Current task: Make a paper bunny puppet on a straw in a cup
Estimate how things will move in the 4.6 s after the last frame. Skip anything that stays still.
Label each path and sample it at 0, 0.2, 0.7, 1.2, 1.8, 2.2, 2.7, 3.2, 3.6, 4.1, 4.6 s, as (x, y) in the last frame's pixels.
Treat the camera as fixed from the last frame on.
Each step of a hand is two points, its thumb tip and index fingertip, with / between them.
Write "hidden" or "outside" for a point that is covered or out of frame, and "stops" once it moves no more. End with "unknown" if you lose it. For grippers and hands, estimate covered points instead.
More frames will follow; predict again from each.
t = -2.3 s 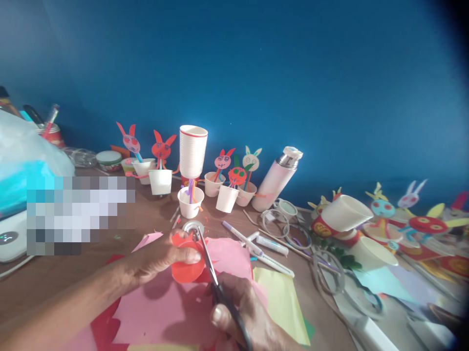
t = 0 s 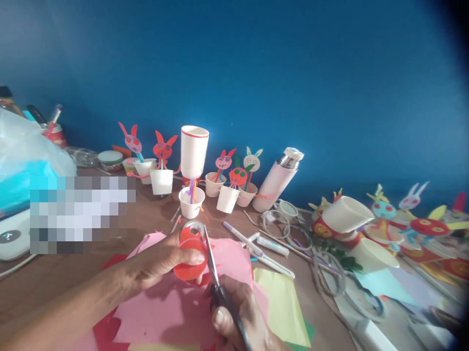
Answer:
red paper circle: (190, 259) (190, 260) (190, 261) (189, 262) (187, 264) (186, 265) (185, 265) (185, 268) (185, 268) (187, 266) (195, 247)
left hand: (205, 255)/(202, 247) (206, 257)/(203, 250) (206, 258)/(205, 252) (204, 259)/(201, 254) (203, 264)/(204, 255) (201, 266)/(201, 257) (199, 268)/(199, 260) (199, 273)/(199, 267) (201, 272)/(199, 263) (201, 270)/(200, 271) (210, 253)/(204, 261)
right hand: (216, 315)/(208, 307) (220, 317)/(204, 309) (218, 317)/(205, 313) (217, 313)/(209, 312) (216, 316)/(204, 309) (211, 319)/(206, 312) (210, 327)/(203, 312) (212, 324)/(202, 314) (211, 323)/(207, 317) (215, 313)/(205, 312) (217, 304)/(211, 301)

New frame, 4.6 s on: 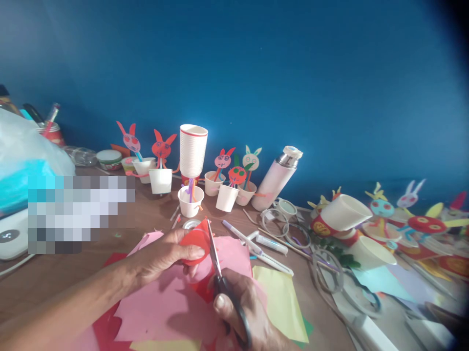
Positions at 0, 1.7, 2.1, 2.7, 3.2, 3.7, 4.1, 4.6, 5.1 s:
red paper circle: (194, 246) (194, 254) (194, 253) (194, 258) stops
left hand: (209, 251)/(203, 259) (208, 252)/(205, 267) (209, 251)/(203, 268) (208, 259)/(209, 271) (208, 261)/(200, 281) (208, 261)/(207, 278) (207, 261)/(206, 278) (206, 262)/(206, 276) (206, 263)/(205, 274)
right hand: (216, 301)/(210, 299) (220, 304)/(205, 302) (220, 301)/(205, 298) (221, 302)/(198, 293) (218, 306)/(197, 294) (217, 306)/(198, 297) (217, 308)/(197, 297) (218, 308)/(199, 298) (217, 306)/(196, 300)

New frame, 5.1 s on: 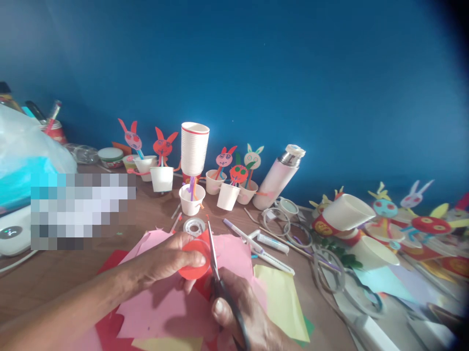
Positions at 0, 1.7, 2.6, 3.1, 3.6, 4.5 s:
left hand: (207, 261)/(206, 273) (204, 267)/(190, 276) (213, 255)/(199, 267) (212, 249)/(205, 270) (213, 250)/(210, 262) (208, 257)/(206, 271)
right hand: (219, 304)/(198, 298) (218, 307)/(198, 304) (221, 299)/(206, 293) unknown

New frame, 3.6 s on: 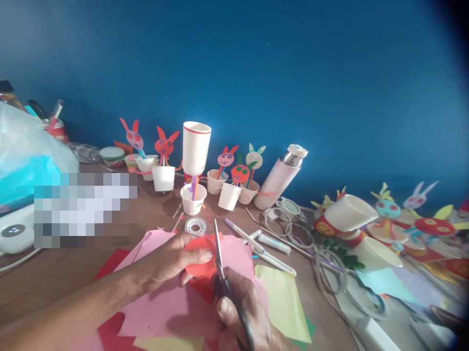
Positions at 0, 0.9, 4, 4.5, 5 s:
red paper circle: (199, 255) (198, 258) (191, 269) (195, 263) (206, 254)
left hand: (215, 250)/(212, 262) (210, 257)/(208, 271) (203, 276)/(185, 282) (209, 264)/(197, 273) (212, 252)/(210, 265)
right hand: (223, 305)/(208, 297) (222, 306)/(205, 298) (217, 318)/(210, 316) (221, 304)/(217, 304) (224, 292)/(222, 295)

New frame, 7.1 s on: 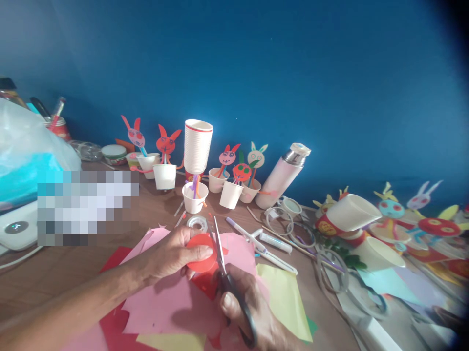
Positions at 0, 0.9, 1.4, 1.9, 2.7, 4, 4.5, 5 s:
black-handled scissors: (225, 275) (224, 275) (226, 273) (245, 243) (244, 245) (226, 262) stops
red paper circle: (201, 253) (199, 252) (199, 249) (203, 230) (202, 243) (201, 255) (200, 259) (200, 261)
left hand: (216, 248)/(218, 259) (214, 249)/(209, 262) (215, 245)/(208, 259) (206, 225)/(208, 235) (215, 238)/(212, 244) (216, 251)/(219, 255) (218, 256)/(222, 259) (214, 256)/(220, 261)
right hand: (223, 302)/(212, 295) (224, 299)/(215, 297) (221, 292)/(219, 296) (237, 258)/(240, 248) (236, 259)/(235, 249) (221, 292)/(227, 268) (221, 295)/(225, 269) (221, 294)/(227, 273)

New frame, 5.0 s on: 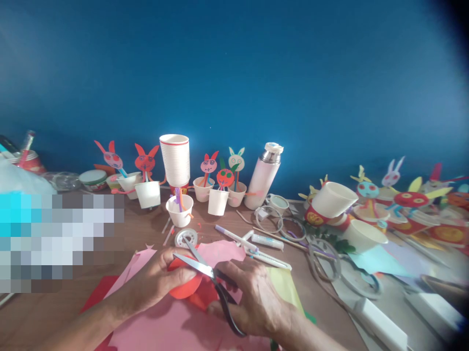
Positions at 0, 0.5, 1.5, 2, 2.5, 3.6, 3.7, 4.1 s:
black-handled scissors: (215, 276) (216, 275) (216, 276) (216, 273) (215, 274) (216, 278) (216, 277) (225, 266)
left hand: (199, 269)/(206, 273) (200, 265)/(207, 269) (200, 266)/(208, 269) (202, 264)/(206, 270) (202, 265)/(206, 272) (202, 266)/(204, 273) (202, 264)/(202, 273) (204, 261)/(204, 283)
right hand: (212, 307)/(218, 284) (212, 304)/(224, 290) (211, 304)/(225, 289) (212, 302)/(221, 283) (213, 303)/(221, 283) (212, 304)/(228, 294) (211, 306)/(230, 297) (214, 288)/(221, 283)

